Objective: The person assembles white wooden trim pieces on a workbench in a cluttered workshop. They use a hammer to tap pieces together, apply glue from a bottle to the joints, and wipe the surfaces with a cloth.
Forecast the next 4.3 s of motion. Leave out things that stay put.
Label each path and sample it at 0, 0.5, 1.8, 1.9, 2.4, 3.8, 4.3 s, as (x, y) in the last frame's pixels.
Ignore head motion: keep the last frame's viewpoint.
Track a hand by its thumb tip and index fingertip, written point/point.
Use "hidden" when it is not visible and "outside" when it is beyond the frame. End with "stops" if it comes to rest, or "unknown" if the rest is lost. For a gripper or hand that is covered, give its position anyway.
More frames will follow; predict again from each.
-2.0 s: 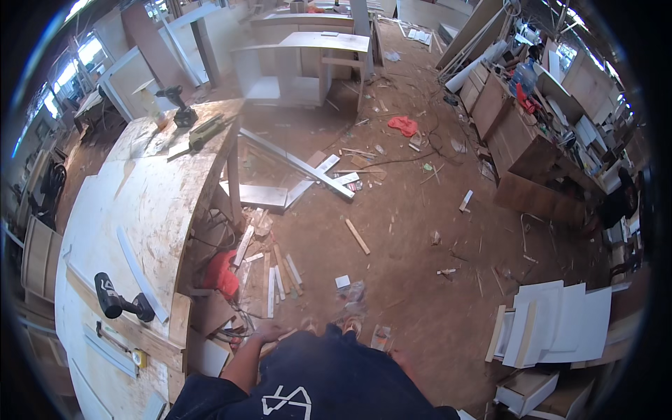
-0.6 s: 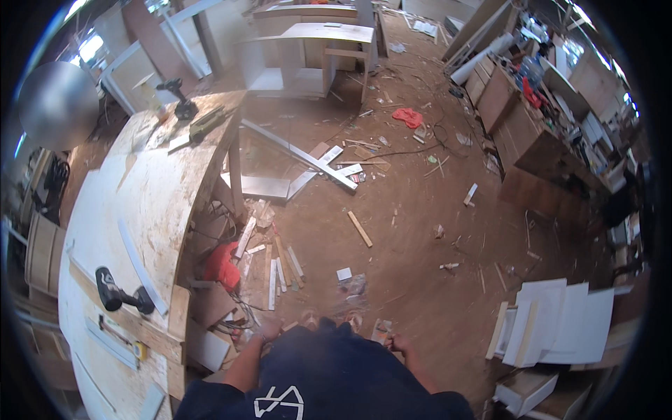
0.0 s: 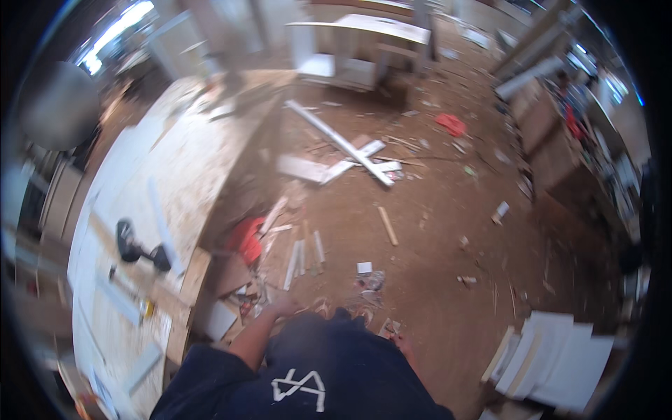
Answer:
bundle of white trim strips: (118, 299) (118, 299) (101, 324) (107, 324) (90, 329) (486, 84) (494, 51)
left hand: (306, 310)/(300, 308) (283, 353)/(282, 357) (143, 317)/(148, 317) (148, 319)/(152, 318) (198, 338)/(193, 340) (476, 120)/(471, 123) (484, 77)/(477, 75)
right hand: (392, 335)/(391, 337) (404, 325)/(402, 326) (238, 307)/(243, 305) (220, 307)/(225, 304) (157, 353)/(156, 337) (482, 115)/(480, 112) (498, 69)/(495, 61)

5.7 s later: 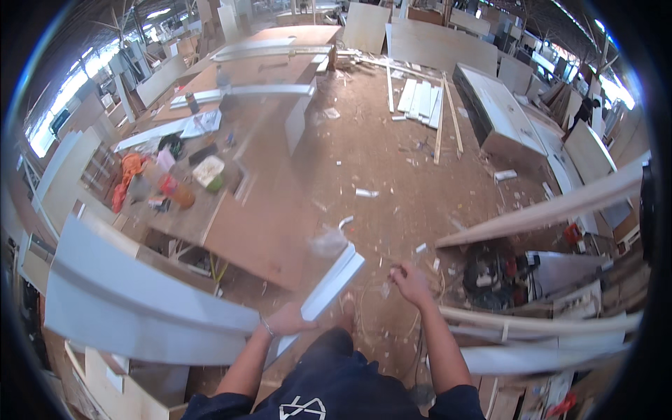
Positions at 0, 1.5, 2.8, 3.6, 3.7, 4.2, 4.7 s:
bundle of white trim strips: (313, 304) (310, 83) (335, 92) (417, 184) (418, 219) (401, 395) outside
hand saw with wooden handle: hidden (252, 73) (272, 38) (258, 178) (258, 222) (276, 380) outside
left hand: (318, 325)/(313, 304) (316, 78)/(316, 84) (338, 78)/(335, 95) (411, 167)/(421, 191) (412, 201)/(422, 225) (388, 387)/(397, 405) outside
right hand: (395, 274)/(397, 274) (296, 79)/(290, 79) (294, 38)/(290, 41) (317, 167)/(320, 164) (317, 181)/(319, 177) (281, 355)/(279, 349) (269, 362)/(268, 360)

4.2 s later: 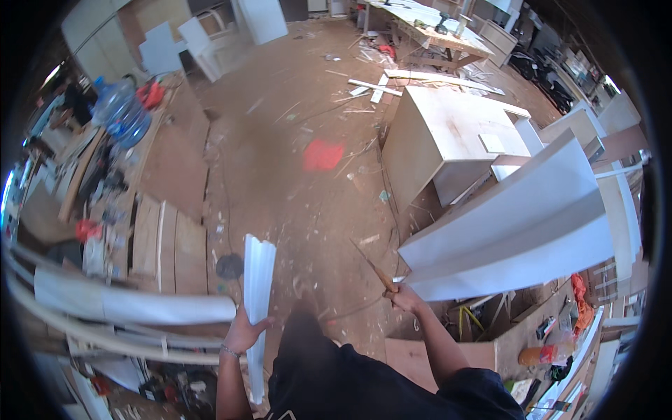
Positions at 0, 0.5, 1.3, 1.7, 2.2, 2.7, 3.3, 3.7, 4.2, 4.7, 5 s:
bundle of white trim strips: (256, 310) (285, 118) (307, 39) (321, 19) (351, 6) (389, 14) (406, 21) (409, 17) stops
hand saw with wooden handle: (378, 273) (374, 124) (363, 39) (370, 30) (376, 22) (385, 11) outside (394, 1) (382, 14) (358, 25) (345, 18)
left hand: (274, 319)/(255, 295) (295, 118)/(288, 112) (311, 36)/(306, 37) (324, 16)/(325, 17) (354, 5)/(359, 5) (389, 12)/(396, 13) (406, 20)/(412, 20) (409, 17)/(413, 18) (393, 17)/(399, 17) (391, 16)/(398, 15) (396, 20)/(401, 21)
right hand: (383, 295)/(387, 298) (385, 268)/(386, 270) (365, 50)/(367, 53) (360, 76)/(360, 77) (376, 29)/(378, 32) (377, 17)/(378, 20) (395, 2)/(396, 5) (387, 6)/(388, 9) (380, 18)/(381, 21) (352, 31)/(350, 34) (341, 24)/(339, 27)

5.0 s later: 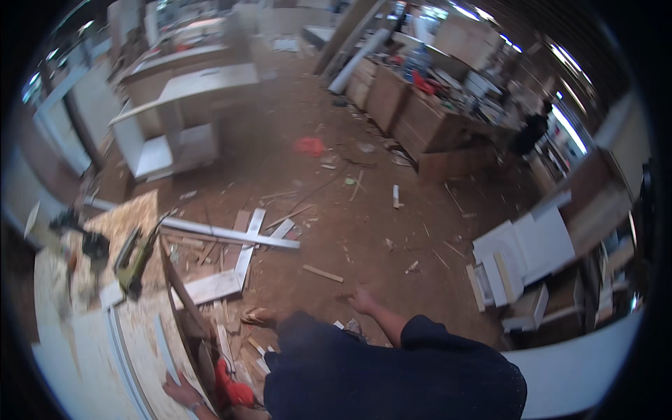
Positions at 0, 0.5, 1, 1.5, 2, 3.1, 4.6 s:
bundle of white trim strips: (126, 362) (126, 362) (126, 362) (118, 386) hidden outside outside
wide white trim strip: outside outside outside outside outside outside (122, 361)
hand saw with wooden handle: (344, 298) (363, 306) (360, 284) hidden hidden (316, 271) (167, 297)
left hand: (178, 370)/(165, 371) (159, 416)/outside (141, 391)/(130, 397) (150, 404)/(146, 411) unknown
right hand: (349, 300)/(349, 297) (361, 309)/(361, 306) (362, 292)/(365, 285) (347, 287)/(349, 282) (281, 270)/(284, 264) (323, 267)/(325, 263) (209, 295)/(195, 286)

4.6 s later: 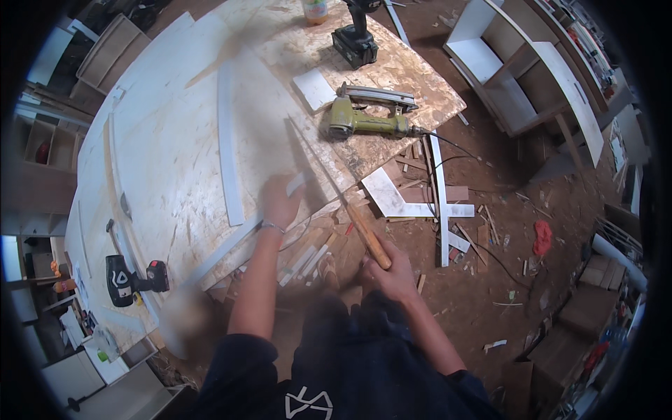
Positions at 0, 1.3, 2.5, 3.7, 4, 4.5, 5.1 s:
narrow white trim strip: (247, 228) (264, 225) (266, 224) (266, 225) (267, 222) (271, 218) (276, 217)
hand saw with wooden handle: (341, 196) (343, 220) (367, 261) (344, 223) (351, 230) (346, 219) (341, 210)
left hand: (298, 187)/(292, 178) (315, 187)/(310, 183) (316, 186)/(312, 186) (314, 188)/(309, 187) (316, 187)/(308, 185) stops
right hand: (369, 261)/(372, 232) (362, 278)/(370, 245) (391, 322)/(398, 290) (371, 292)/(376, 258) (375, 293)/(381, 259) (373, 284)/(376, 251) (367, 276)/(370, 242)

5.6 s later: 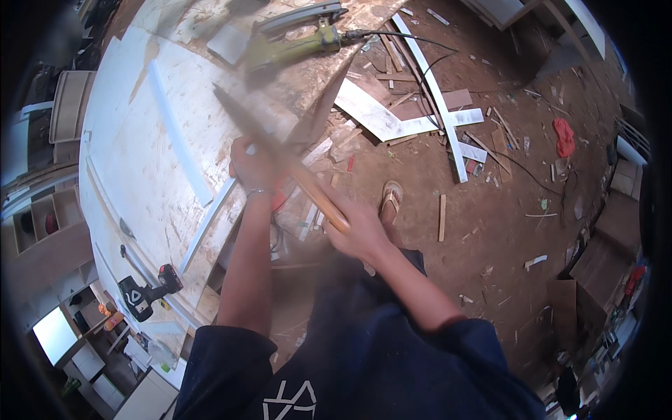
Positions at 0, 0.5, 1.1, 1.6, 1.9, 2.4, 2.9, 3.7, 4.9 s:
narrow white trim strip: (226, 189) (227, 190) (226, 193) (228, 191) (227, 189) (224, 195) (222, 196) (185, 225) (117, 330)
hand saw with wooden handle: (286, 161) (297, 170) (332, 201) (328, 195) (300, 170) (343, 210) (412, 267) (472, 211) (332, 250)
left hand: (259, 139)/(254, 139) (259, 141)/(253, 141) (258, 142)/(253, 141) (259, 140)/(254, 140) (258, 140)/(253, 140) (266, 135)/(260, 140) (264, 133)/(260, 137) (225, 175)/(217, 156) (76, 336)/(71, 314)
right hand: (338, 229)/(332, 188) (350, 233)/(342, 196) (382, 263)/(379, 229) (378, 255)/(369, 221) (350, 232)/(341, 197) (389, 265)/(381, 230) (431, 301)/(429, 268) (481, 245)/(485, 231) (418, 318)/(409, 248)

